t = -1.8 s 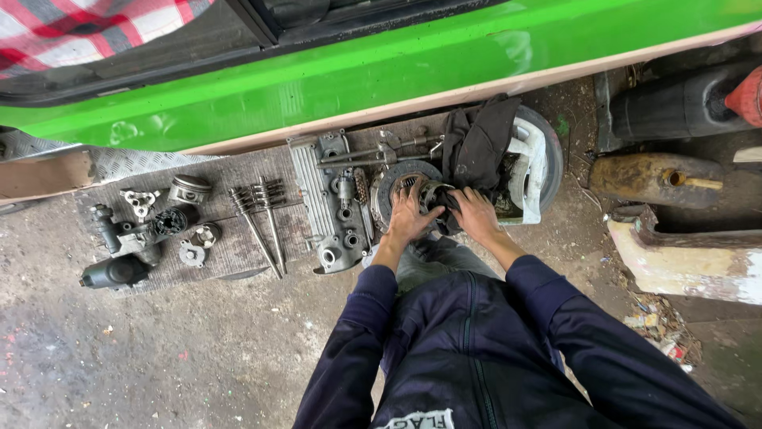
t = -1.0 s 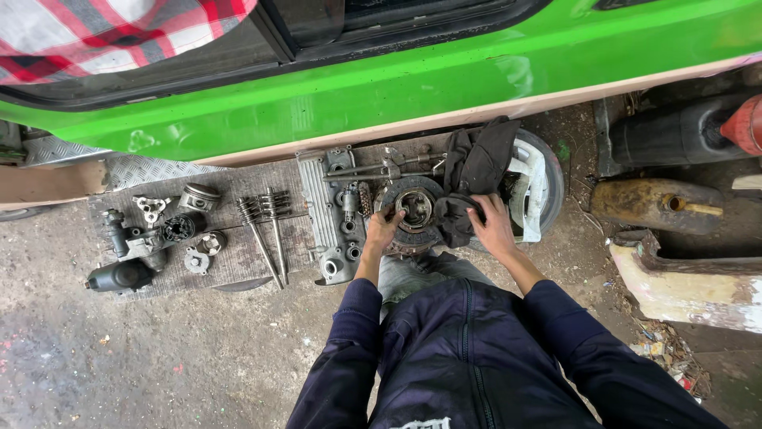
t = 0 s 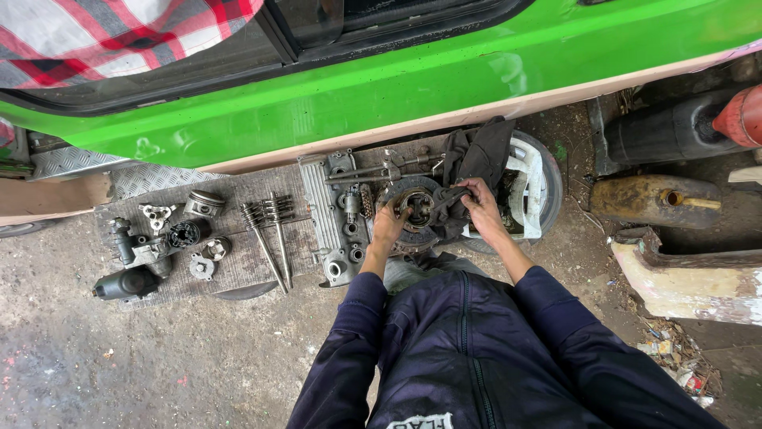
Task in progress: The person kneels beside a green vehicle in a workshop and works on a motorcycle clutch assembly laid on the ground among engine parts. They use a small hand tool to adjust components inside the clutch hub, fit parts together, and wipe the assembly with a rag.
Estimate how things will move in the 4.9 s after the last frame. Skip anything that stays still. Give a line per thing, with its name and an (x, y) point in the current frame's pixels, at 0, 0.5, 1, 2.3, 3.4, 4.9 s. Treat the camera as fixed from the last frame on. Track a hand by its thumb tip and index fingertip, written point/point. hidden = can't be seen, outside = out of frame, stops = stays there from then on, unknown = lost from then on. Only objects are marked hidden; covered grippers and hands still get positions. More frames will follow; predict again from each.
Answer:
dark grey rag: (472, 176) (471, 178) (483, 172) (484, 164) (502, 153) (469, 171)
left hand: (414, 205)/(401, 187) (437, 195)/(429, 182) (471, 162)/(471, 157) (462, 164)/(453, 160) (492, 145)/(488, 138) (425, 225)/(399, 189)
right hand: (461, 195)/(459, 185) (466, 189)/(465, 184) (506, 168)/(509, 162) (489, 160)/(490, 156) (485, 179)/(512, 137) (413, 205)/(418, 194)

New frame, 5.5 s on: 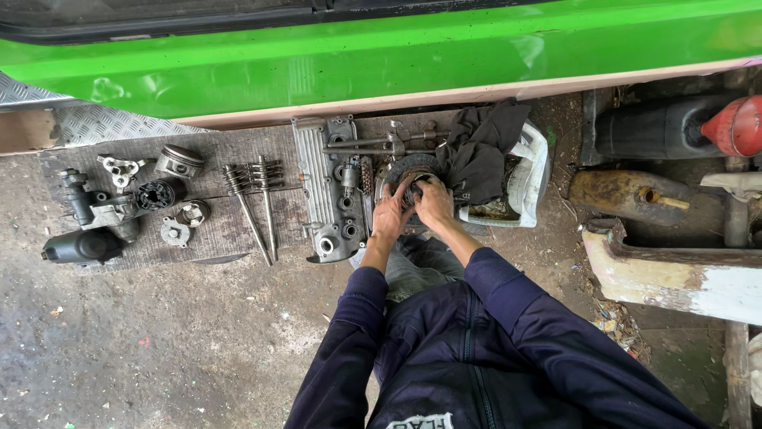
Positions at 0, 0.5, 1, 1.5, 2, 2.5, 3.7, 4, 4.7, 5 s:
left hand: (418, 208)/(410, 169) (419, 210)/(405, 175) (424, 207)/(395, 173) (418, 198)/(402, 179) stops
right hand: (413, 195)/(418, 180) (414, 200)/(407, 188) (411, 199)/(419, 184) (414, 193)/(420, 184) (409, 195)/(407, 184) (409, 192)/(413, 182) (412, 197)/(411, 187) (424, 194)/(403, 183) (429, 184)/(431, 173) (426, 205)/(419, 183)

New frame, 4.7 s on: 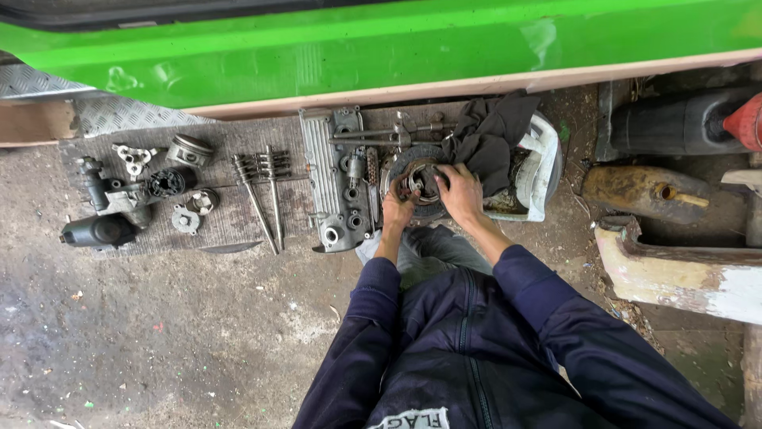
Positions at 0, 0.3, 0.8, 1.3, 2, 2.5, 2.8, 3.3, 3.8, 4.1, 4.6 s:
round metal piston: (425, 182) (424, 182) (424, 178) (435, 175) (445, 183) (443, 180) (440, 179) (438, 176) stops
left hand: (422, 188)/(407, 169) (422, 187)/(406, 169) (426, 188)/(410, 163) (432, 173)/(410, 172) (436, 181)/(421, 176) (434, 181)/(418, 181) (432, 179)/(417, 181) (428, 174)/(413, 174) (445, 199)/(429, 153) (447, 202)/(432, 151) (447, 199)/(444, 144)
right hand: (434, 175)/(436, 163) (430, 195)/(424, 174) (435, 181)/(425, 165) (443, 183)/(442, 166) (453, 202)/(441, 183) (450, 190)/(445, 167) (447, 189)/(444, 166) (446, 185)/(443, 164) (442, 182)/(436, 161) (438, 182)/(425, 168) (446, 184)/(434, 168)

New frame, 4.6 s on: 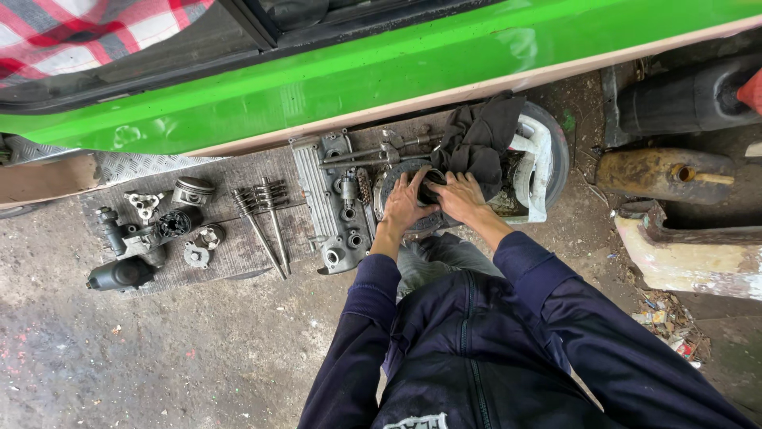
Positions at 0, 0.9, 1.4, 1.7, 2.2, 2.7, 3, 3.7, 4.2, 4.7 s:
left hand: (439, 212)/(429, 159) (441, 211)/(434, 157) (445, 216)/(429, 167) (443, 216)/(418, 172) (423, 198)/(397, 177) (420, 194)/(406, 192) (420, 197)/(406, 193) (420, 201)/(406, 171) stops
right hand: (436, 197)/(423, 182) (441, 184)/(447, 173) (465, 196)/(466, 179) (451, 203)/(446, 180) (433, 202)/(424, 182) (426, 199)/(415, 183) (431, 196)/(413, 179) (430, 194)/(412, 182) (421, 195)/(415, 183) (451, 217)/(441, 195)

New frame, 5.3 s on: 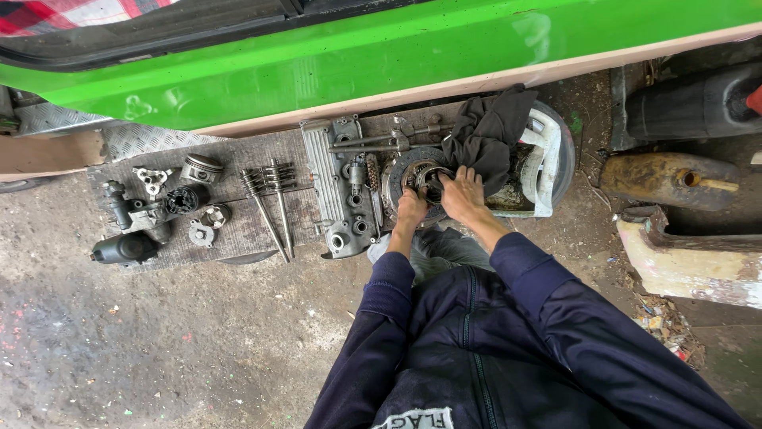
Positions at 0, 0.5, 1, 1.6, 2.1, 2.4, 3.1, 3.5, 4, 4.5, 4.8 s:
round metal piston: (437, 184) (436, 182) (435, 181) (435, 182) (432, 182) (435, 184) (440, 186) (446, 184) (422, 176) (417, 175) (415, 180)
left hand: (430, 179)/(411, 188) (431, 176)/(409, 190) (431, 178)/(412, 193) (430, 180)/(415, 194) (428, 183)/(415, 198) (429, 179)/(415, 196) (437, 181)/(423, 200) (442, 183)/(423, 192) (419, 178)/(410, 188) (424, 180)/(385, 164) (422, 186)/(394, 164)
right hand: (446, 191)/(440, 173) (445, 193)/(438, 170) (424, 188)/(437, 178) (432, 193)/(438, 187) (424, 191)/(438, 197) (461, 195)/(454, 172) (470, 185)/(448, 171) (456, 188)/(448, 167) (466, 187)/(461, 164) (450, 181)/(459, 152) (440, 186)/(433, 168)

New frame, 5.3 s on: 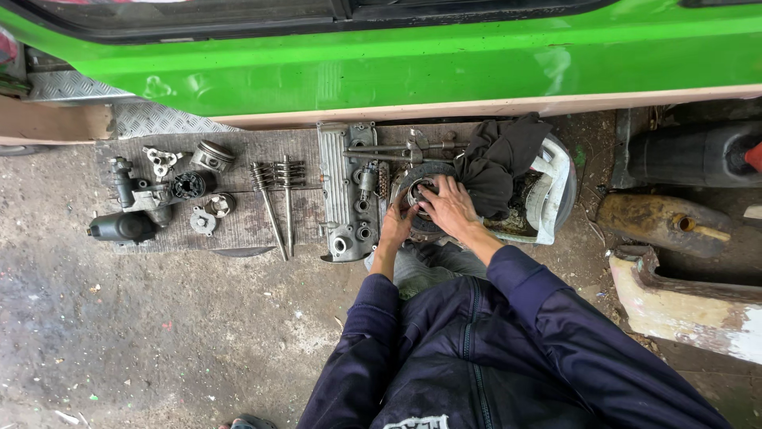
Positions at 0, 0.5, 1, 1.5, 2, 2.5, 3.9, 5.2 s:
dark grey rag: (497, 162) (494, 163) (493, 161) (492, 162) (492, 162) (491, 162) (487, 165) (481, 165)
left hand: (423, 202)/(409, 180) (421, 193)/(406, 198) (421, 194)/(400, 193) (419, 198)/(403, 182) (419, 196)/(403, 179) (419, 195)/(401, 184) (418, 197)/(407, 182) (418, 195)/(406, 180)
right hand: (422, 203)/(418, 185) (426, 202)/(414, 190) (430, 202)/(418, 188) (429, 202)/(423, 188) (425, 203)/(421, 186) (447, 196)/(452, 183) (416, 206)/(415, 189) (405, 202)/(412, 190)

